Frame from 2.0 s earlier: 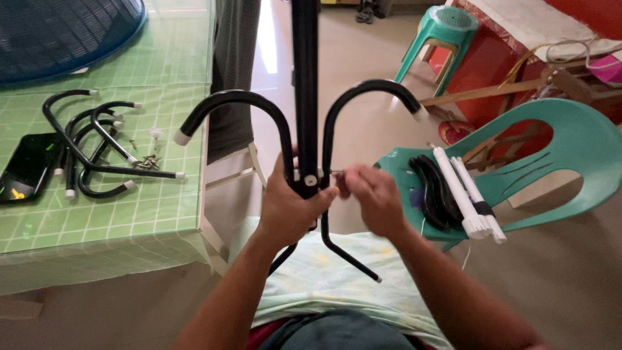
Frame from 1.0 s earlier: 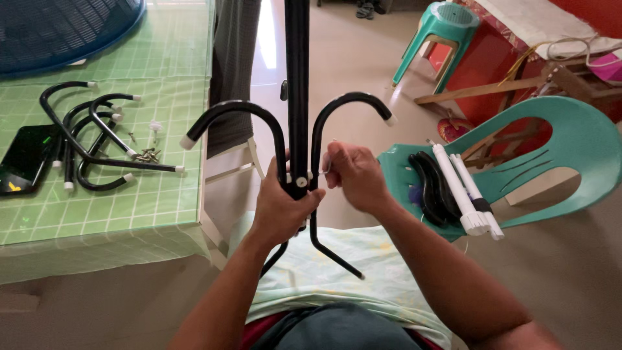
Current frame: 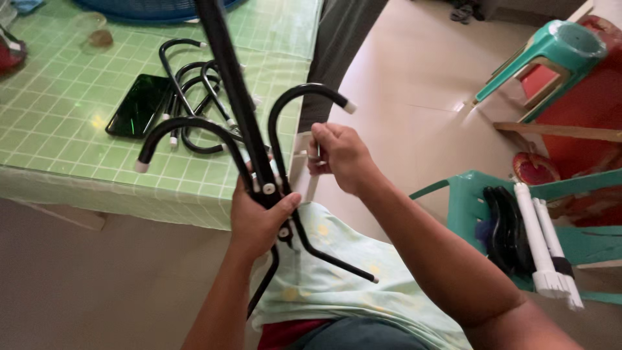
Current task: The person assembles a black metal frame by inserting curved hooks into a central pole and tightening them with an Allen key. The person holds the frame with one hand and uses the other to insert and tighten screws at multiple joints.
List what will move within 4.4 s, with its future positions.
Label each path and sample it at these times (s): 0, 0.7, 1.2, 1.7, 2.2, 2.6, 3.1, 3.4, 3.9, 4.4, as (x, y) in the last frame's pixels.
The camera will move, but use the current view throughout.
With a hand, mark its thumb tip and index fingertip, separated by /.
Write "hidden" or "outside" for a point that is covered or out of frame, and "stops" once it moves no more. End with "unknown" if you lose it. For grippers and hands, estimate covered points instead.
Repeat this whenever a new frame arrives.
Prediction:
black metal pole frame with hooks: (263, 171) (222, 153) (231, 139) (296, 145) (389, 145) (427, 153) (430, 155) (416, 141) (418, 136) (429, 135)
silver Allen key: (319, 154) hidden hidden hidden hidden hidden hidden (444, 207) (467, 192) (471, 209)
small metal screw: hidden hidden (260, 115) (341, 204) (415, 216) (445, 228) (437, 224) (432, 212) (436, 210) (443, 213)
left hand: (297, 194)/(270, 160) (254, 174)/(236, 145) (263, 165)/(242, 136) (336, 171)/(308, 136) (429, 178)/(399, 134) (464, 191)/(438, 147) (466, 195)/(440, 149) (450, 175)/(422, 148) (454, 172)/(423, 146) (463, 173)/(434, 141)
right hand: (316, 125)/(315, 145) (243, 140)/(243, 135) (263, 116)/(264, 115) (354, 213)/(351, 208) (419, 217)/(418, 211) (461, 220)/(448, 231) (446, 223)/(437, 227) (449, 214)/(433, 202) (462, 200)/(457, 192) (461, 210)/(463, 202)

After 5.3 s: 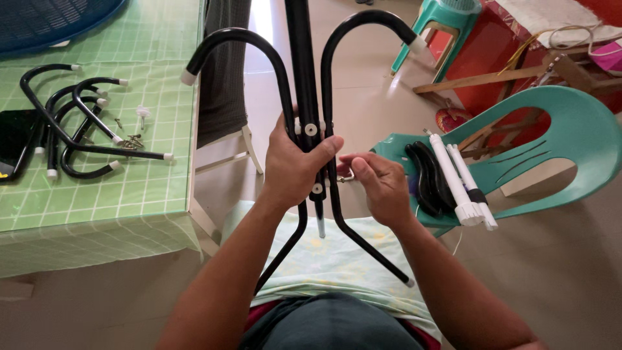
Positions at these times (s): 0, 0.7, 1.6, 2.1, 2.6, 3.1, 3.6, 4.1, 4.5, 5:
black metal pole frame with hooks: (308, 112) (312, 115) (307, 111) (302, 108) (309, 119) (294, 109) (305, 120) (300, 116) (308, 131) (240, 137)
silver Allen key: (350, 176) (351, 176) (354, 188) (347, 184) (349, 174) (338, 186) (343, 172) (341, 184) (336, 202) (324, 200)
small metal screw: (340, 180) (341, 179) (340, 179) (335, 174) (337, 183) (327, 173) (332, 183) (329, 177) hidden hidden
left hand: (338, 139)/(319, 122) (339, 142)/(316, 118) (337, 138)/(318, 121) (333, 134)/(314, 114) (337, 146)/(318, 120) (324, 134)/(303, 115) (334, 147)/(315, 122) (331, 141)/(310, 122) (329, 151)/(303, 119) (257, 164)/(243, 132)
right hand: (357, 161)/(342, 160) (354, 167)/(355, 165) (344, 208)/(355, 189) (350, 186)/(346, 188) (345, 159)/(356, 152) (339, 219)/(345, 206) (340, 153)/(342, 154) (334, 201)/(346, 191) (330, 167)/(336, 201) (319, 175)/(321, 196)

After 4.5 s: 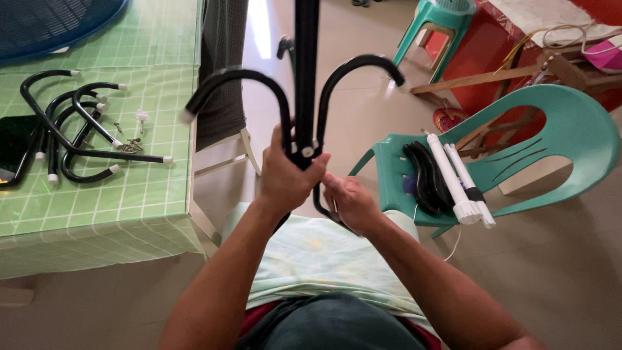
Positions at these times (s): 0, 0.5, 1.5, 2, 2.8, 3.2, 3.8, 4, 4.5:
black metal pole frame with hooks: (305, 134) (238, 141) (53, 180) (62, 187) (251, 116) (254, 118) (210, 136) (190, 151) (82, 195)
silver Allen key: (334, 204) (322, 203) hidden hidden hidden hidden hidden hidden hidden
long curved black hook with white tips: (44, 120) (44, 120) (8, 136) outside (274, 103) (277, 112) (223, 132) (192, 145) (25, 178)
left hand: (326, 154)/(301, 123) (256, 167)/(241, 136) (95, 210)/(28, 168) (123, 207)/(91, 174) (290, 148)/(267, 106) (291, 149)/(267, 101) (248, 162)/(225, 117) (227, 180)/(208, 137) (138, 215)/(115, 178)
right hand: (328, 170)/(334, 204) (316, 178)/(319, 198) (160, 163)/(169, 154) (192, 152)/(203, 145) (365, 215)/(374, 208) (357, 214)/(365, 207) (331, 225)/(336, 210) (303, 231)/(314, 221) (164, 175)/(165, 165)

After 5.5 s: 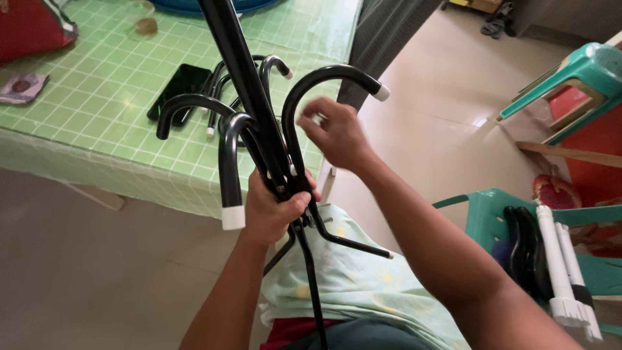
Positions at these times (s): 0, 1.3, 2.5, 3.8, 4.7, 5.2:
black metal pole frame with hooks: (274, 156) (457, 190) (461, 188) (438, 162) (438, 168) (447, 170)
silver Allen key: hidden (537, 256) (544, 250) (476, 212) (480, 207) (482, 210)
long curved black hook with white tips: (296, 163) (477, 211) (484, 204) (452, 178) (452, 180) (460, 185)
small metal screw: hidden (492, 221) (499, 211) (468, 185) hidden hidden
left hand: (307, 195)/(306, 175) (464, 232)/(476, 181) (464, 233)/(478, 181) (439, 199)/(451, 163) (441, 201)/(442, 176) (448, 209)/(458, 168)
right hand: (302, 123)/(307, 118) (486, 228)/(502, 230) (496, 216)/(508, 220) (469, 181)/(480, 179) (469, 178)/(473, 182) (472, 180)/(467, 199)

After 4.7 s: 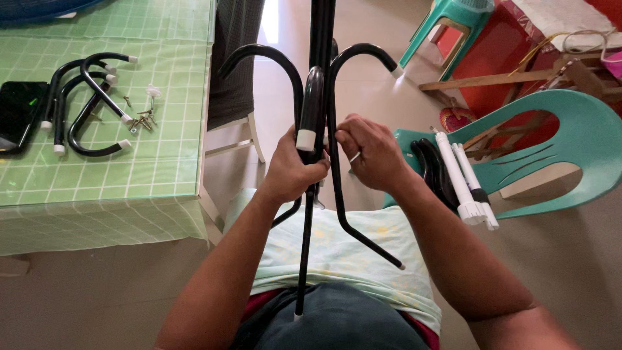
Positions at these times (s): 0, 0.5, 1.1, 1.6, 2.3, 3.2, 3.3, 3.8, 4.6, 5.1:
silver Allen key: (355, 157) (360, 158) (364, 174) (371, 139) (357, 140) (357, 145) (356, 155) (363, 142) (364, 135) (351, 162)
long curved black hook with white tips: (332, 139) (336, 141) (339, 148) (333, 142) (337, 140) (337, 143) (335, 141) (342, 149) (340, 149) (331, 147)
left hand: (327, 161)/(325, 138) (331, 167)/(331, 126) (336, 171)/(336, 128) (330, 167)/(330, 125) (335, 164)/(334, 125) (333, 166)/(329, 123) (331, 165)/(329, 126) (339, 178)/(335, 135) (337, 174)/(336, 136) (329, 168)/(327, 133)
right hand: (337, 132)/(343, 135) (341, 134)/(349, 153) (344, 144)/(351, 150) (369, 144)/(360, 141) (356, 143)/(350, 135) (348, 145)/(352, 136) (351, 150)/(360, 133) (364, 116)/(368, 106) (360, 127)/(368, 117) (345, 195)/(352, 164)

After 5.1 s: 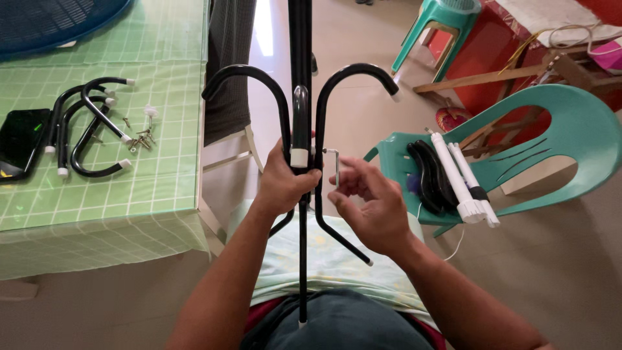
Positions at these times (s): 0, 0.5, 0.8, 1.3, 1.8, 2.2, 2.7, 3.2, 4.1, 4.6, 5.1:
black metal pole frame with hooks: (302, 134) (308, 135) (302, 131) (312, 135) (309, 137) (308, 137) (310, 142) (286, 144) (74, 174) (81, 158) (93, 150)
silver Allen key: (337, 164) (345, 148) (338, 163) (344, 149) (342, 158) (343, 141) (344, 149) (319, 155) hidden hidden hidden
long curved black hook with white tips: (319, 151) (325, 153) (320, 148) (329, 153) (325, 152) (325, 154) (328, 157) (305, 155) (97, 168) (102, 156) (113, 146)
small metal screw: (325, 151) (331, 153) (326, 148) (334, 153) (330, 152) (329, 155) (333, 158) (309, 155) (102, 167) (106, 152) (118, 144)
left hand: (318, 171)/(314, 137) (323, 177)/(323, 139) (318, 170)/(314, 136) (327, 180)/(325, 139) (322, 175)/(320, 140) (321, 177)/(322, 142) (323, 183)/(325, 146) (307, 176)/(297, 135) (148, 210)/(117, 181) (118, 197)/(114, 168) (126, 187)/(130, 162)
right hand: (333, 197)/(338, 166) (341, 124)/(340, 134) (331, 197)/(337, 186) (344, 130)/(343, 141) (339, 166)/(352, 156) (341, 123)/(344, 113) (331, 162)/(351, 139) (315, 158)/(321, 157) (192, 133)/(190, 127) (161, 145)/(157, 136) (182, 141)/(185, 142)

